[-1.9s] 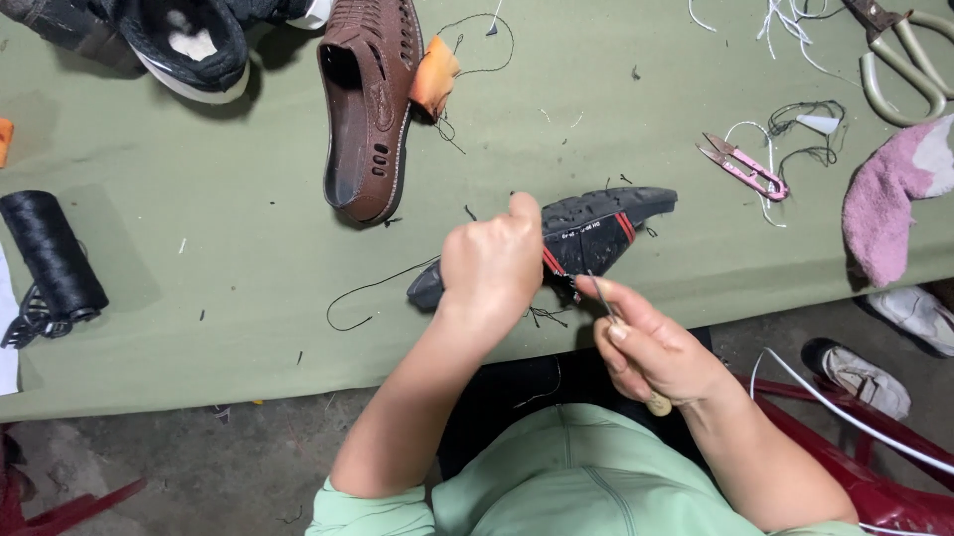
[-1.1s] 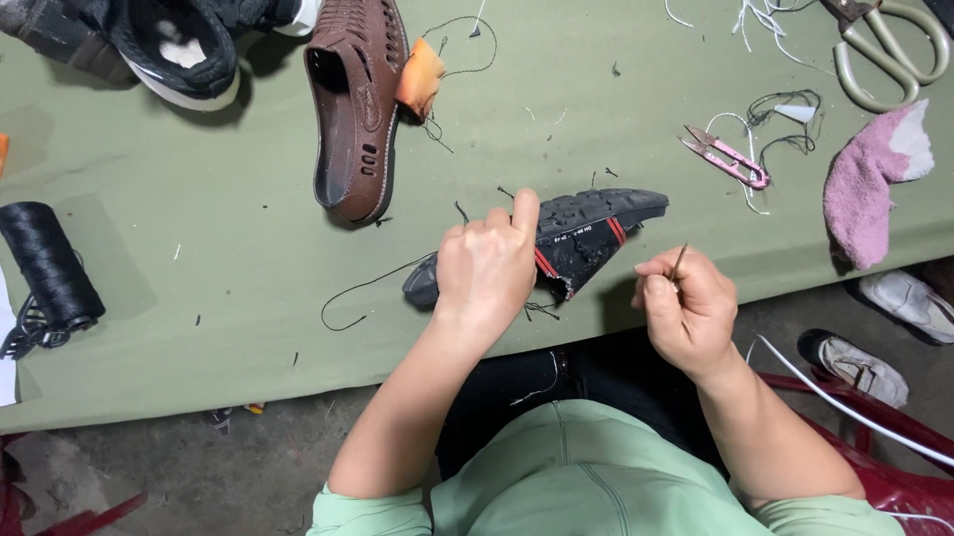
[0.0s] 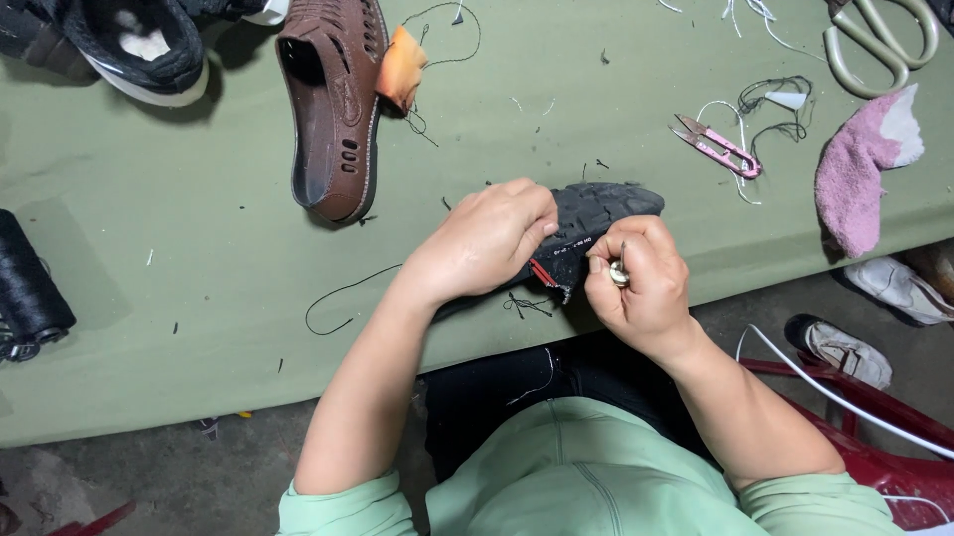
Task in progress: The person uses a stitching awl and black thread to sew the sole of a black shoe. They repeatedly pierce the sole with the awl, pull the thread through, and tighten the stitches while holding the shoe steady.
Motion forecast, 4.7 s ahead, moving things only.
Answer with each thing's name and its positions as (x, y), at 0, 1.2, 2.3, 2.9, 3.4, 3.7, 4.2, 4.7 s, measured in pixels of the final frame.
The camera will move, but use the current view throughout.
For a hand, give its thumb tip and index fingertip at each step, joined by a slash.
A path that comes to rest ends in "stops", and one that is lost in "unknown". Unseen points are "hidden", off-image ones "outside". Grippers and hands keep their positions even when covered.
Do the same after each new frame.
black sandal with red-trimmed strap: (555, 238) (535, 259) (539, 269) (541, 277) stops
stitching awl with wooden handle: (619, 274) (634, 265) (654, 261) stops
length of black thread: (331, 293) (337, 293) (465, 222) (398, 225) (375, 232) (375, 247) (377, 255) (366, 260)
left hand: (548, 219)/(544, 233) (523, 239)/(522, 244) (416, 202)/(422, 219) (295, 208)/(303, 225) (238, 221)/(247, 238) (242, 233)/(237, 230) (556, 257)/(555, 243) (491, 247)/(491, 237)
right hand: (602, 252)/(599, 258) (609, 254)/(605, 259) (626, 248)/(615, 250) stops

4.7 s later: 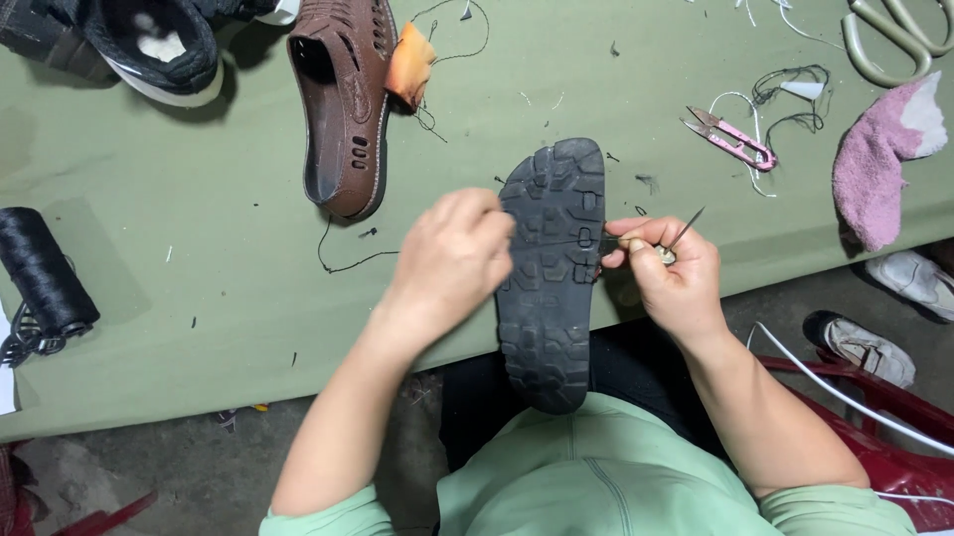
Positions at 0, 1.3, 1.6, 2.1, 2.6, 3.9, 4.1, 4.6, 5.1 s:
length of black thread: (373, 258) (346, 251) (366, 258) (378, 239) (332, 239) (378, 256) (392, 253) (385, 249) (398, 251)
left hand: (496, 243)/(496, 233) (147, 275)/(149, 274) (196, 263)/(191, 244) (568, 237)/(569, 229) (457, 228)/(459, 220) (66, 269)/(47, 238) (164, 223)/(156, 224) (241, 216)/(245, 207) (307, 233)/(302, 233)

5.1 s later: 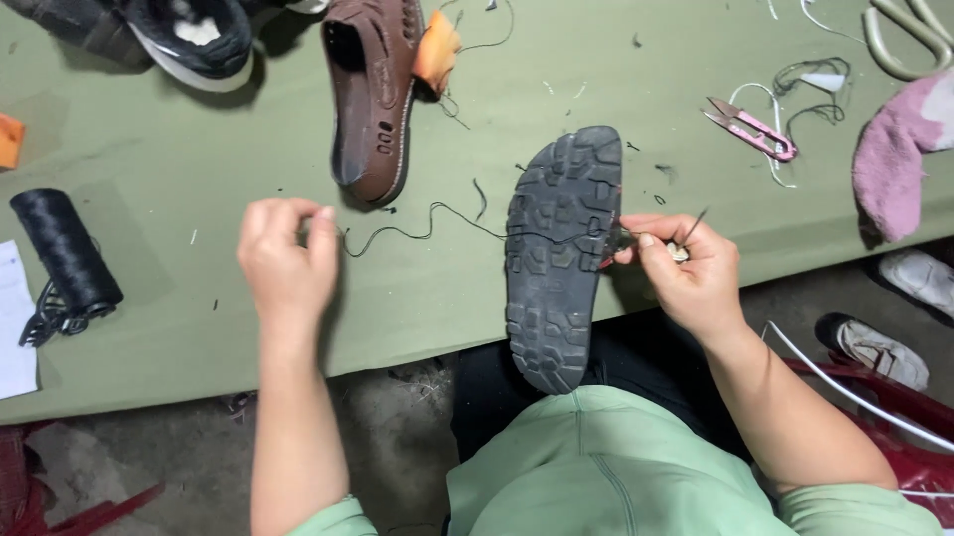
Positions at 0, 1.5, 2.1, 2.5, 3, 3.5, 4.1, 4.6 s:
stitching awl with wooden handle: (677, 252) (652, 260) (645, 247) (640, 251) (668, 264) (626, 259) (639, 241) (658, 245)
left hand: (330, 216)/(326, 216) (605, 279)/(619, 209) (602, 280)/(614, 220) (603, 277)/(610, 220) (603, 281)/(606, 208) (603, 284)/(606, 210) (600, 279)/(599, 205) (599, 277)/(596, 200)
right hand: (642, 239)/(633, 230) (617, 248)/(611, 236) (614, 253)/(599, 250) (612, 255)/(605, 248) (628, 249)/(620, 234) (601, 245)/(602, 245) (620, 242)/(612, 238) (620, 243)/(617, 224)

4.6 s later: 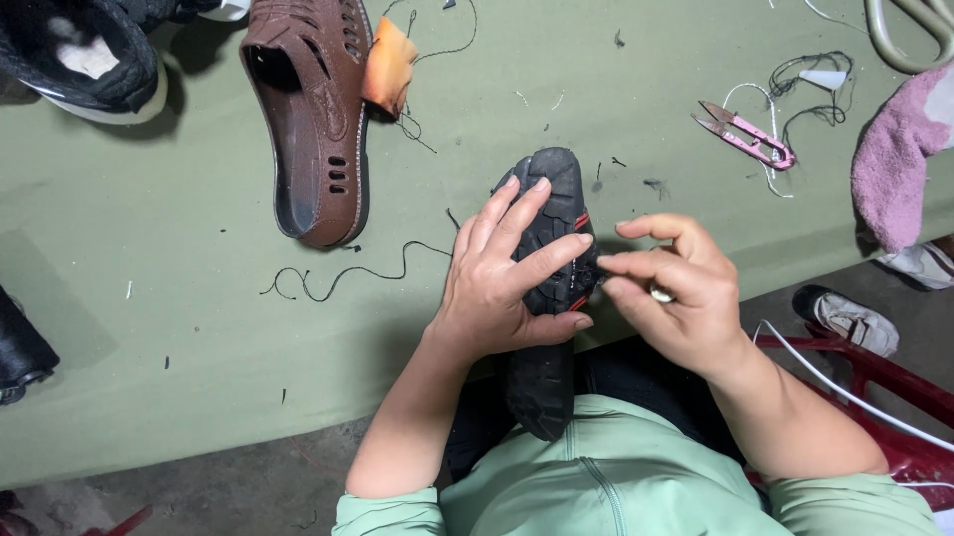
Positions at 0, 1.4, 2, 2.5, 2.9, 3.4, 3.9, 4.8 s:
stitching awl with wooden handle: (660, 293) (659, 296) (640, 288) (640, 271) (656, 268) (730, 158) (723, 170) (723, 170)
length of black thread: (373, 272) (373, 272) (373, 272) (373, 272) (373, 272) (373, 272) (372, 277) (370, 300)
left hand: (594, 321)/(588, 239) (597, 318)/(589, 237) (597, 316)/(590, 240) (591, 305)/(588, 244) (587, 303)/(590, 246) (597, 311)/(588, 240) (558, 285)/(554, 260) (514, 316)/(518, 335)
right hand: (615, 279)/(611, 258) (617, 274)/(618, 250) (610, 284)/(606, 293) (615, 270)/(614, 282) (626, 267)/(626, 282) (695, 162)/(714, 130) (555, 352)/(619, 250) (544, 336)/(598, 236)

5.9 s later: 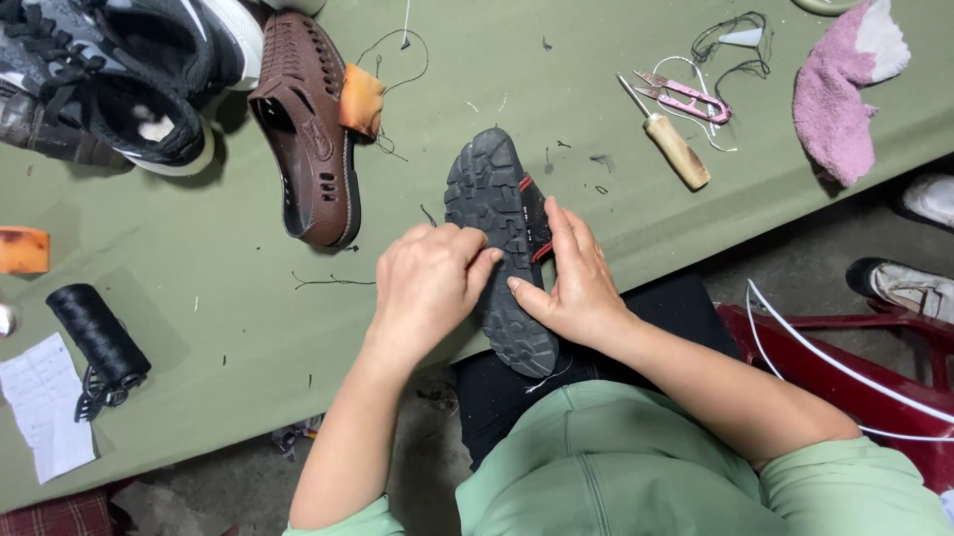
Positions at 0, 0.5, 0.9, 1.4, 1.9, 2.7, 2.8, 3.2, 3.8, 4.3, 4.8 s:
black sandal with red-trimmed strap: (499, 250) (499, 243) (503, 243) (502, 244) (501, 243) (508, 240) (510, 239) (508, 239) (504, 241) (499, 237) (475, 254)
length of black thread: (355, 281) (371, 279) (372, 252) (300, 289) (396, 241) (383, 245) (384, 245) (383, 248) (378, 249) (361, 251) (356, 268)
left hand: (495, 257)/(481, 253) (481, 256)/(457, 283) (208, 279)/(242, 313) outside/(1, 343) (358, 227)/(359, 224) (516, 228)/(509, 234) (515, 227)/(506, 233) (497, 225)/(491, 232) (502, 239)/(490, 246) (441, 222)/(451, 238) (441, 234)/(448, 244)
right hand: (515, 289)/(550, 201) (521, 280)/(554, 194) (524, 271)/(560, 192) (525, 271)/(560, 192) (521, 278)/(556, 191) (520, 278)/(555, 191) (519, 280)/(553, 191) (516, 280)/(554, 193) (517, 281)/(554, 193) (517, 273)/(551, 196) (493, 290)/(519, 210)

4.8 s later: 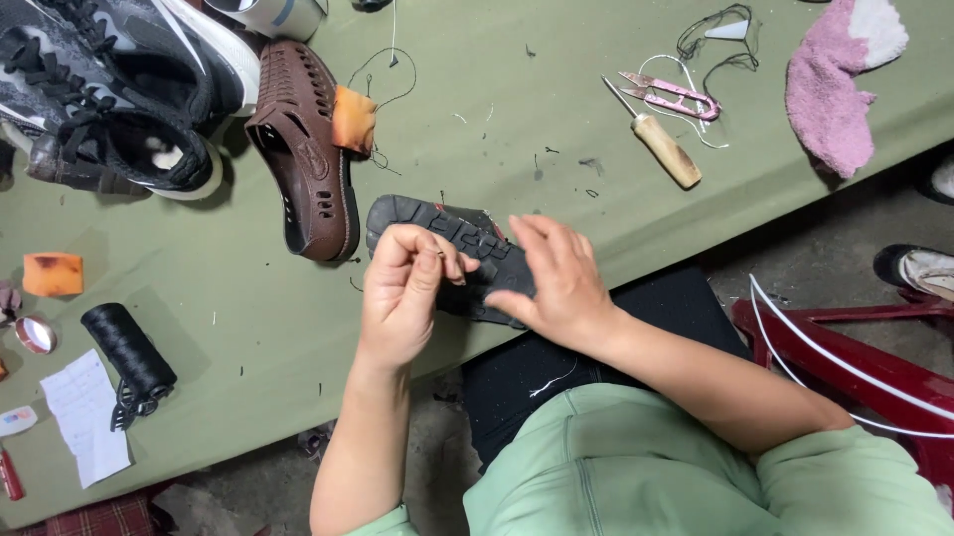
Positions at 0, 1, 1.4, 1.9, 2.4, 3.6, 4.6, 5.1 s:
black sandal with red-trimmed strap: (470, 265) (463, 255) (466, 255) (464, 247) (463, 248) (476, 233) (483, 240) (484, 248)
length of black thread: (355, 283) (416, 283) (388, 286) (298, 283) (288, 311) (239, 267) (375, 228) (375, 228)
left hand: (426, 251)/(434, 260) (418, 280)/(406, 269) (370, 264)/(339, 283) (41, 303)/(125, 346) (40, 365)/(107, 394) (26, 290)/(8, 301) (518, 289)/(484, 246) (488, 277)/(487, 244)
right hand: (489, 299)/(510, 220) (466, 291)/(499, 210) (467, 291)/(501, 211) (465, 285)/(505, 205) (465, 285)/(508, 207) (490, 259)/(514, 199) (622, 197)/(630, 165) (678, 157)/(682, 125)

